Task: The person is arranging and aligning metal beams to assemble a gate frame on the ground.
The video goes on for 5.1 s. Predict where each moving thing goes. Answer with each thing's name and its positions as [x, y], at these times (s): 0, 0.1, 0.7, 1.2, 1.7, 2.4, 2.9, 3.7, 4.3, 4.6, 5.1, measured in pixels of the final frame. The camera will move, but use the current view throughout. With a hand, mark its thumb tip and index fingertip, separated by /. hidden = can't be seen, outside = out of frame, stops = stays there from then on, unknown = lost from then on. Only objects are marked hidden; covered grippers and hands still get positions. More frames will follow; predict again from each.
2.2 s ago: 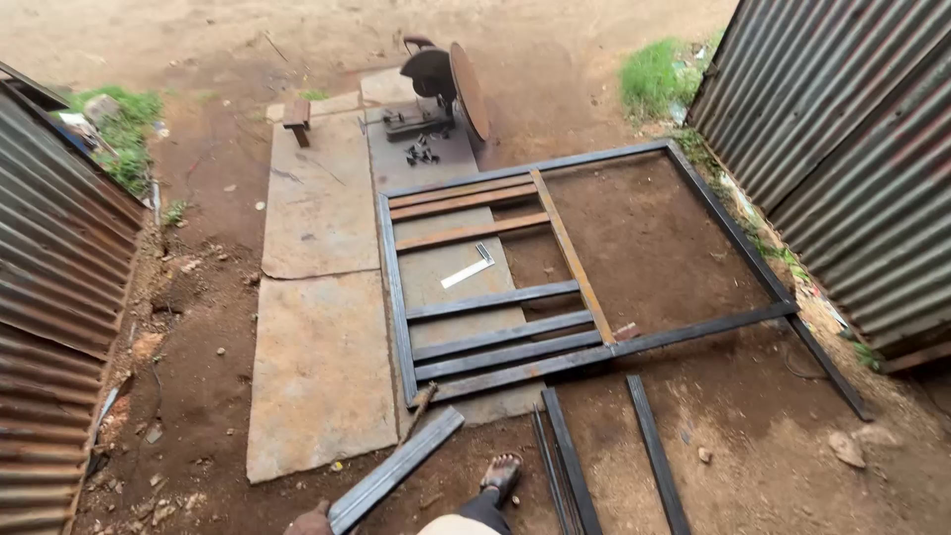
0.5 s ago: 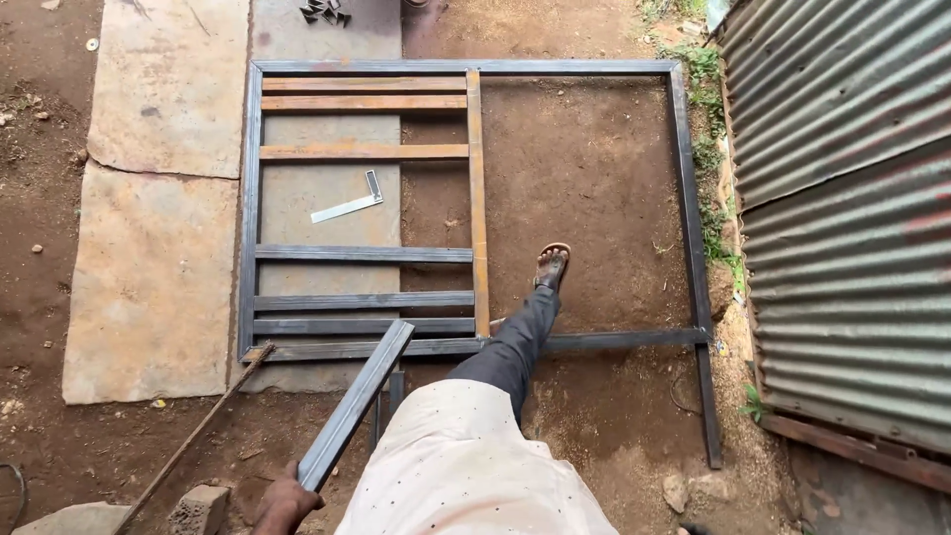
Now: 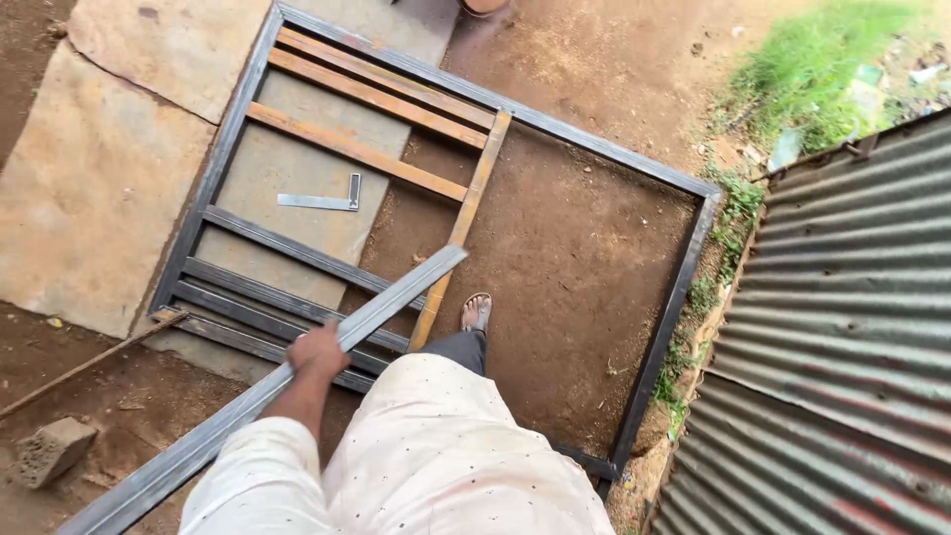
long gray steel tube: [253, 401] [342, 344] [477, 250] [569, 243] [575, 223] [555, 184] [573, 178] [559, 171] [586, 175] stops
left hand: [345, 362]/[327, 332] [404, 329]/[388, 294] [529, 277]/[535, 243] [574, 282]/[570, 245] [524, 330]/[496, 316] [506, 200]/[490, 194] [503, 164]/[488, 179] [520, 146]/[505, 156] [526, 151]/[501, 170] stops

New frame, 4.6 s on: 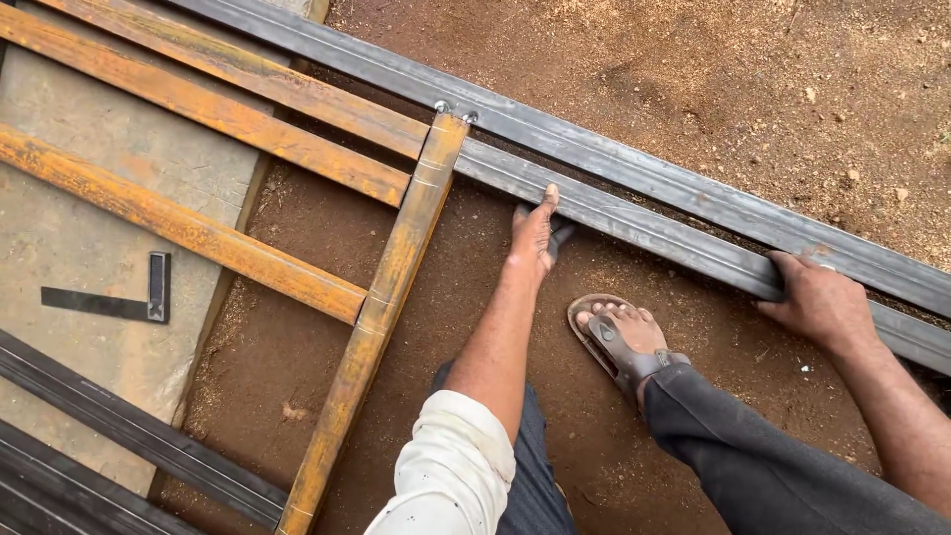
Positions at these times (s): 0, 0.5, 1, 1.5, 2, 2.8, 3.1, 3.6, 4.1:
long gray steel tube: [713, 257] [717, 258] [715, 253] [712, 256] [709, 261] [681, 220] [691, 217] [685, 223] [683, 222]
left hand: [557, 190]/[519, 204] [558, 188]/[527, 197] [558, 189]/[518, 205] [555, 190]/[525, 201] [555, 190]/[520, 205] [544, 166]/[520, 178] [501, 211]/[468, 198] [368, 184]/[367, 185] [353, 191]/[351, 190]
right hand: [758, 309]/[774, 254] [760, 307]/[775, 253] [758, 305]/[773, 252] [757, 308]/[771, 256] [756, 312]/[774, 257] [756, 288]/[779, 227] [742, 294]/[773, 220] [737, 277]/[765, 208] [728, 288]/[743, 220]

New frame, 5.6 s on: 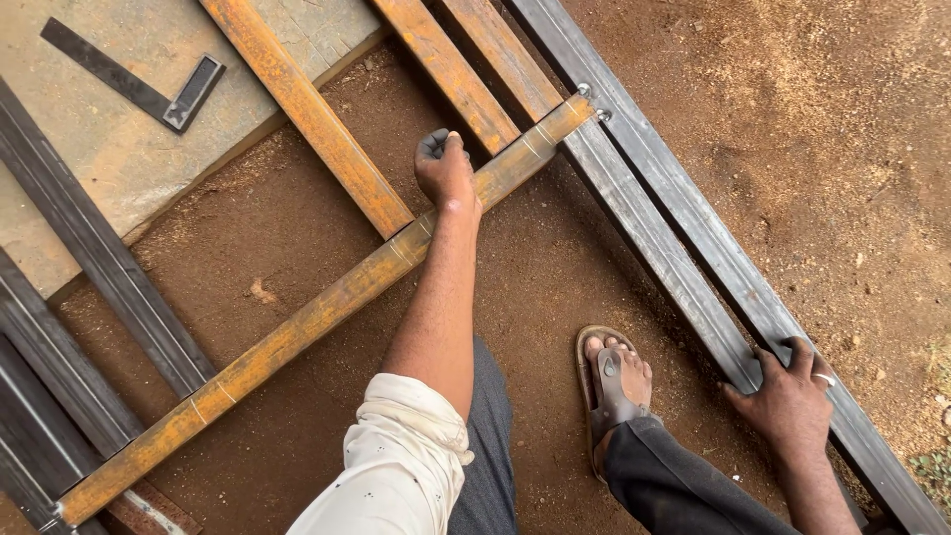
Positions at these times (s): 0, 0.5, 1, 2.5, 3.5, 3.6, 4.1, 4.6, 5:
rusty orange steel tube: [443, 67] [443, 67] [443, 67] [443, 67] [395, 1] outside outside outside outside
left hand: [453, 139]/[448, 134] [458, 138]/[453, 132] [458, 138]/[453, 133] [478, 125]/[468, 124] [483, 95]/[456, 107] [494, 94]/[443, 107] [505, 84]/[443, 93] [513, 82]/[455, 91] [511, 79]/[461, 87]
right hand: [723, 393]/[761, 355] [723, 394]/[760, 357] [720, 397]/[759, 365] [724, 392]/[762, 371] [727, 414]/[765, 380] [724, 409]/[763, 379] [719, 402]/[759, 378] stops

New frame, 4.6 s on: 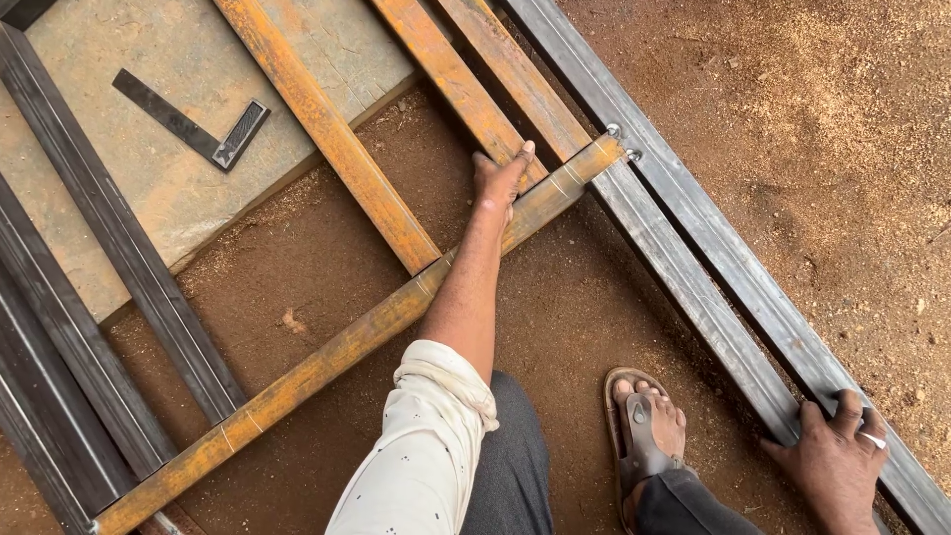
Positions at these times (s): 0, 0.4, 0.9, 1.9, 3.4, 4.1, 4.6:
long gray steel tube: [736, 357] [730, 359] [730, 364] [731, 371] [686, 359] [679, 342] [697, 343]
rusty orange steel tube: [449, 77] [448, 79] [442, 74] [464, 48] [509, 100] stops
rusty orange steel tube: [318, 119] [318, 119] [318, 119] [318, 119] [295, 186] [336, 129] [323, 126]
left hand: [533, 148]/[479, 157] [531, 145]/[484, 153] [523, 144]/[503, 151] [532, 105]/[547, 92] [382, 239]/[331, 244] [433, 198]/[394, 194] [428, 197]/[377, 204]
right hand: [764, 454]/[805, 426] [760, 451]/[801, 422] [766, 453]/[803, 418] [782, 440]/[811, 408] [739, 409]/[766, 378] [728, 402]/[763, 349] [754, 416]/[787, 359]

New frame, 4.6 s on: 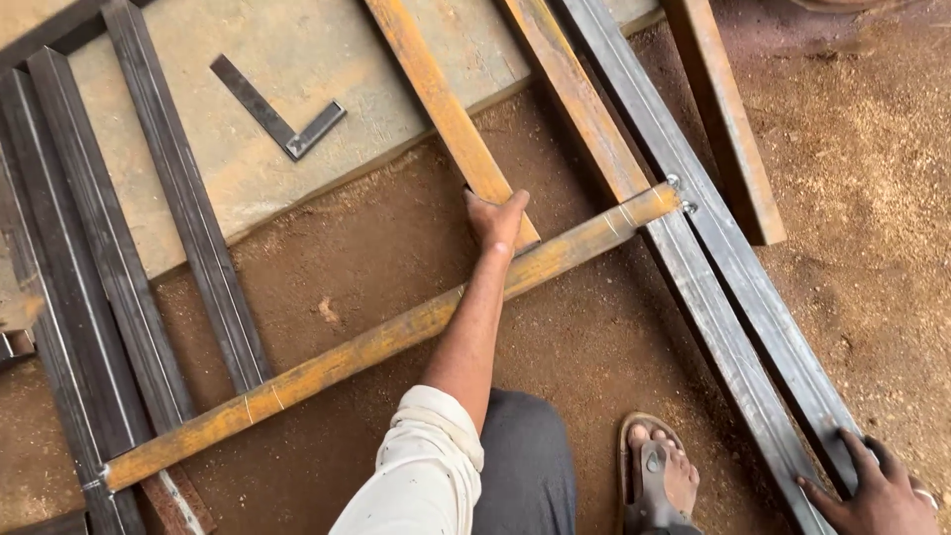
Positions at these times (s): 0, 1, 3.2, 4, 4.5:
long gray steel tube: [752, 398] [767, 406] [211, 215] stops
rusty orange steel tube: [443, 107] [449, 127] [286, 105] stops
short dark gray steel tube: [110, 241] [110, 241] outside outside outside
left hand: [523, 199]/[464, 196] [525, 248]/[492, 223] [180, 369]/[136, 374] [197, 407]/[142, 418] [201, 412]/[146, 426]
right hand: [804, 485]/[848, 434] [806, 474]/[854, 422] [468, 429]/[423, 357] [331, 407]/[291, 338] [352, 395]/[302, 321]

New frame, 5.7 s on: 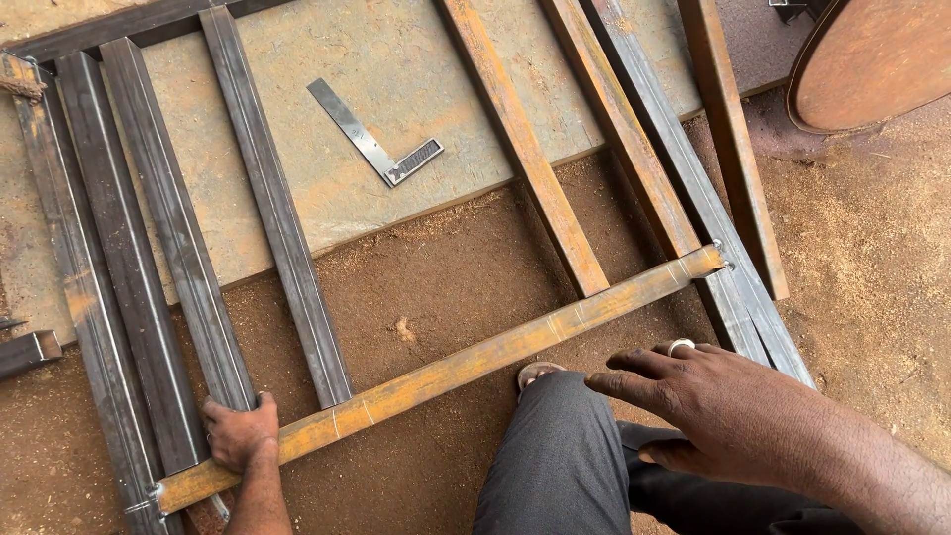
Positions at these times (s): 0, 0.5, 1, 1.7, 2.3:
short dark gray steel tube: [177, 226] [170, 237] [151, 219] [114, 215] [157, 243]
left hand: [266, 397]/[204, 405] [264, 404]/[203, 415] [247, 397]/[181, 405] [223, 400]/[150, 402] [234, 415]/[172, 420]
right hand: [646, 459]/[588, 370] [675, 435]/[614, 337] [683, 451]/[643, 365] [658, 422]/[620, 342] [650, 400]/[608, 322]

